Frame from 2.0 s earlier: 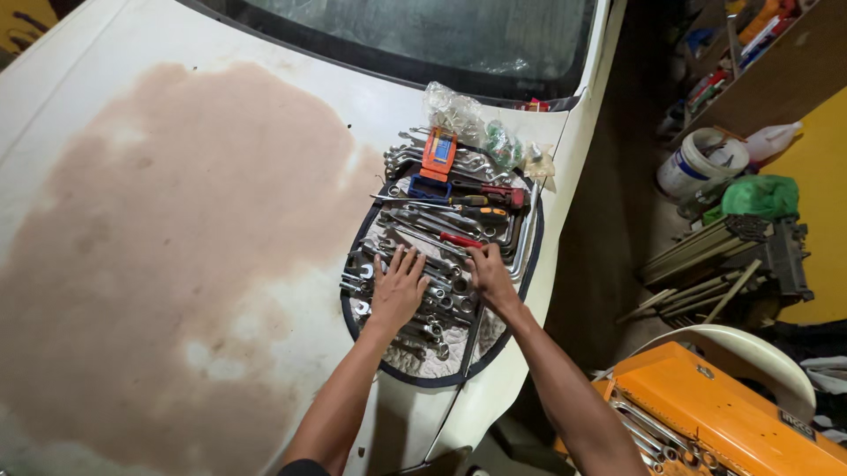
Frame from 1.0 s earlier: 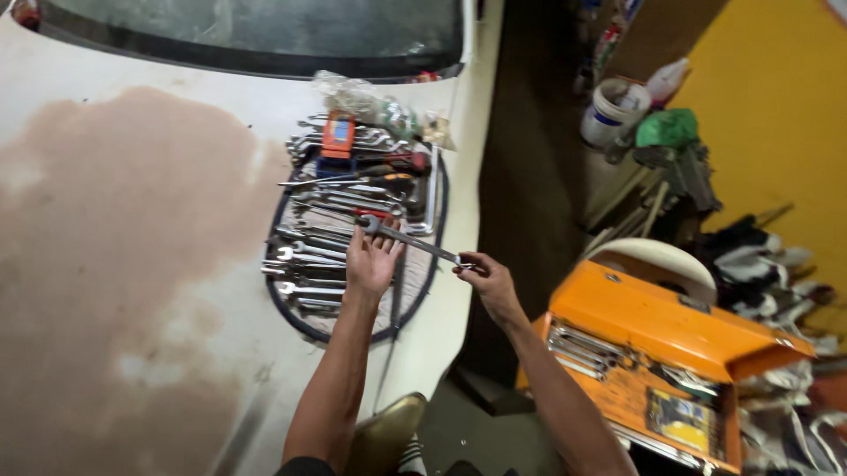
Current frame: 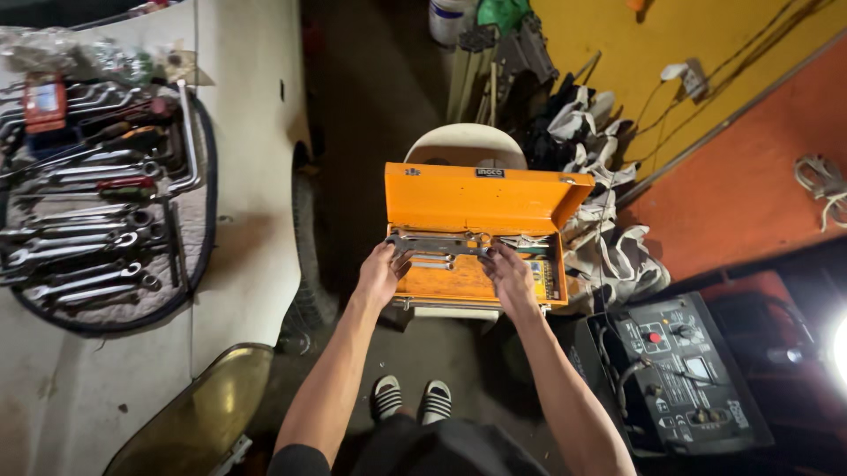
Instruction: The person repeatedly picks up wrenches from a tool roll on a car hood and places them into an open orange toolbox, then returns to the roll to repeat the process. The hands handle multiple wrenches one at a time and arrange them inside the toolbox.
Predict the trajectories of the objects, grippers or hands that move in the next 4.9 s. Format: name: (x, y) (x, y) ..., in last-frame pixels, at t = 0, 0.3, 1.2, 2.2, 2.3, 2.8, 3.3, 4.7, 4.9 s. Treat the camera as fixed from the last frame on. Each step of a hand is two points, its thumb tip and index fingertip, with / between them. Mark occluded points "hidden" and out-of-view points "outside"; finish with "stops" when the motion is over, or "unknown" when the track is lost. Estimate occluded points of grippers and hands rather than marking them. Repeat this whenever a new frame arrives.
medium silver combination wrench: (441, 247) (435, 263) (426, 258) stops
left hand: (390, 245)/(397, 239) (395, 263)/(395, 257) (403, 264)/(402, 259) (407, 260)/(393, 241) (404, 258)/(389, 236) (398, 232)/(377, 210) (262, 270)/(234, 251) (91, 258)/(91, 243) (90, 255)/(93, 243)
right hand: (498, 256)/(494, 245) (483, 267)/(481, 262) (461, 254)/(461, 250) (458, 263)/(462, 246) (458, 261)/(464, 243) (463, 231)/(470, 204) (334, 249)/(329, 214) (169, 209)/(169, 207) (168, 209)/(169, 206)

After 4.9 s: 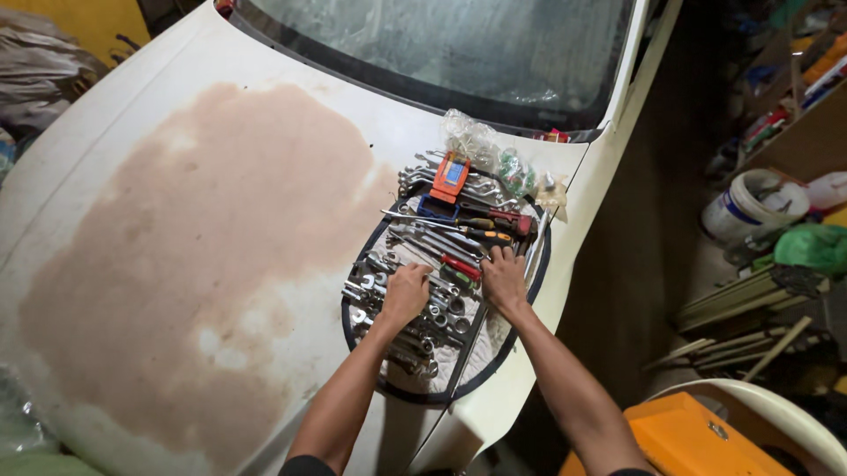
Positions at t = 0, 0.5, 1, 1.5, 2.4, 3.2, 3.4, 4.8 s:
large silver combination wrench: (443, 243) (431, 245) (462, 268) (543, 307) (708, 451) (622, 447) (622, 427) (651, 420)
left hand: (426, 279)/(431, 271) (436, 257)/(447, 258) (438, 257)/(449, 250) (510, 278)/(518, 282) (678, 412)/(687, 421) (598, 420)/(598, 421) (598, 404)/(600, 406) (662, 437)/(653, 407)
right hand: (486, 274)/(486, 271) (474, 276)/(475, 272) (504, 314)/(516, 308) (584, 358)/(599, 346) outside outside (699, 459)/(699, 462) (712, 461)/(724, 452)

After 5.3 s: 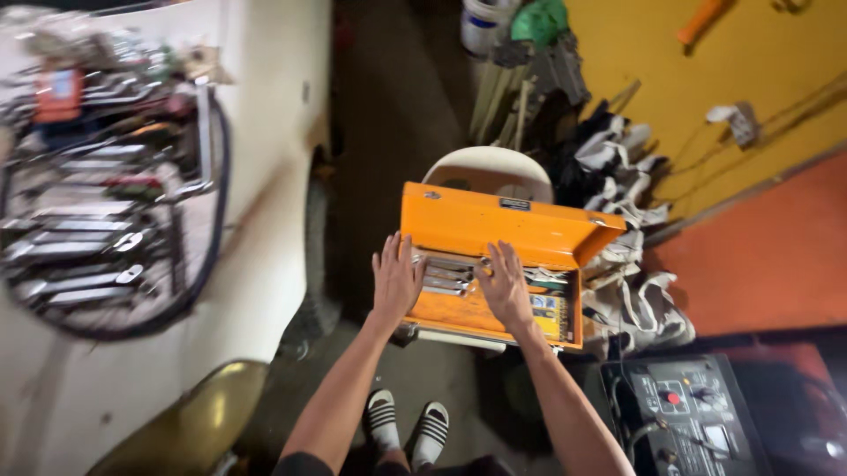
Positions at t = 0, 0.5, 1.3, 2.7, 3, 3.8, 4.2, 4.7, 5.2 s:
offset double ring wrench: (95, 163) (95, 163) (95, 163) (78, 200) (89, 225) (217, 217) (341, 230) (444, 282) (444, 288)
left hand: (424, 259)/(406, 236) (291, 252)/(260, 226) (47, 269)/(16, 247) (53, 235)/(62, 227) (46, 229)/(71, 229) (205, 208)/(220, 205) (295, 211)/(312, 210) (397, 253)/(401, 262) (412, 282)/(412, 283)
right hand: (478, 270)/(492, 247) (417, 253)/(426, 217) (163, 246)/(162, 227) (135, 192)/(143, 189) (134, 218)/(149, 225) (238, 237)/(240, 231) (387, 257)/(388, 251) (482, 303)/(485, 288) (484, 296)/(488, 294)

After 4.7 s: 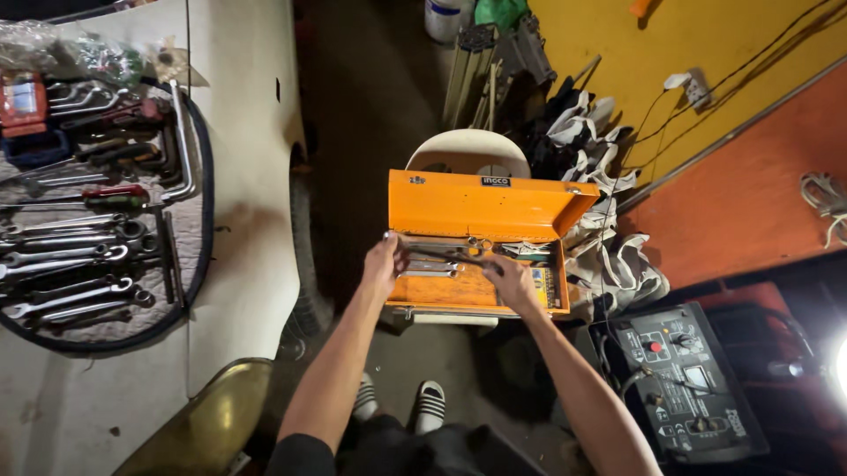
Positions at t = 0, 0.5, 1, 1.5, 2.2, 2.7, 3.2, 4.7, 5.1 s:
left hand: (394, 233)/(398, 241) (406, 263)/(406, 264) (407, 257)/(407, 255) (406, 257)/(407, 255) (412, 254)/(414, 255) (415, 252)/(415, 255) (420, 252)/(420, 254) (422, 254)/(421, 256) (427, 248)/(414, 228)
right hand: (482, 271)/(483, 257) (477, 269)/(480, 267) (471, 250)/(475, 248) (473, 246)/(477, 241) (470, 252)/(478, 241) (478, 246)/(478, 242) (480, 246)/(482, 244) (482, 254)/(491, 241) (460, 248)/(468, 225)

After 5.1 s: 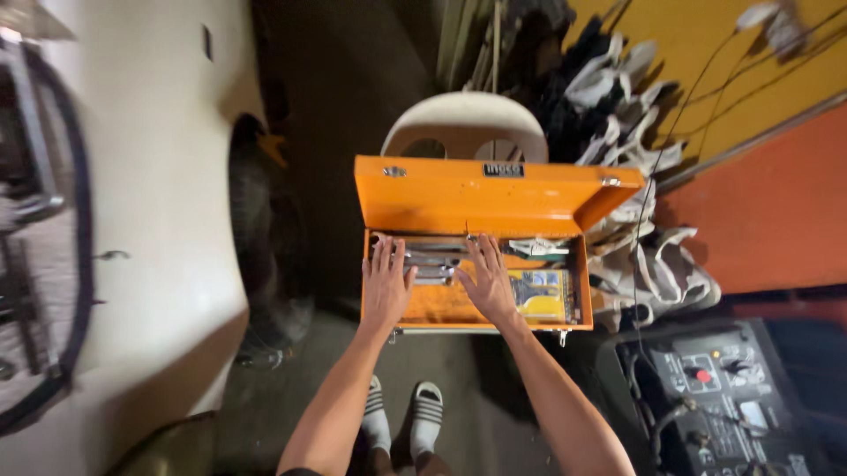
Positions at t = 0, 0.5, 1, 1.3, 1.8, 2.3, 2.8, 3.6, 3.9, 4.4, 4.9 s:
straight tubular socket wrench: hidden hidden outside outside outside outside outside (84, 258) (195, 252) (407, 273) (416, 298)
left hand: (415, 269)/(399, 242) (306, 283)/(267, 251) (33, 399)/outside outside outside outside outside outside (112, 262)/(145, 243) (354, 272)/(360, 261) (378, 298)/(369, 291)
right hand: (458, 272)/(472, 241) (392, 295)/(410, 245) (148, 368)/(144, 319) (23, 380)/(14, 353) outside outside outside/(4, 312) (145, 270)/(155, 249) (248, 290)/(259, 264) (463, 303)/(463, 289) (463, 305)/(468, 297)

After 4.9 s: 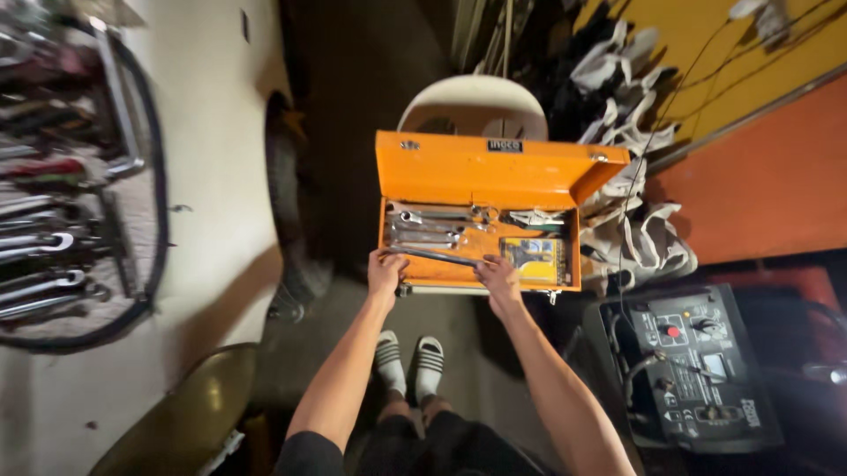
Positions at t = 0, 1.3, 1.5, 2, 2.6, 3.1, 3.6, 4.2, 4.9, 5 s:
dark steel wrench: (29, 206) (29, 206) (29, 206) (29, 206) (29, 206) (29, 206) (29, 206) (59, 244) (55, 232) (70, 232)
left hand: (400, 255)/(391, 248) (410, 262)/(401, 251) (413, 258)/(403, 239) (386, 227)/(369, 202) (175, 296)/(165, 277) (26, 327)/(25, 313) (58, 308)/(36, 281) (67, 308)/(32, 281) (33, 229)/(64, 220) (40, 218)/(62, 206)
right hand: (479, 262)/(483, 255) (464, 256)/(469, 234) (467, 256)/(475, 233) (457, 225)/(470, 204) (257, 243)/(250, 211) (140, 284)/(135, 267) (115, 265)/(111, 246) (125, 247)/(125, 235) (122, 247)/(125, 243) (134, 249)/(137, 247)

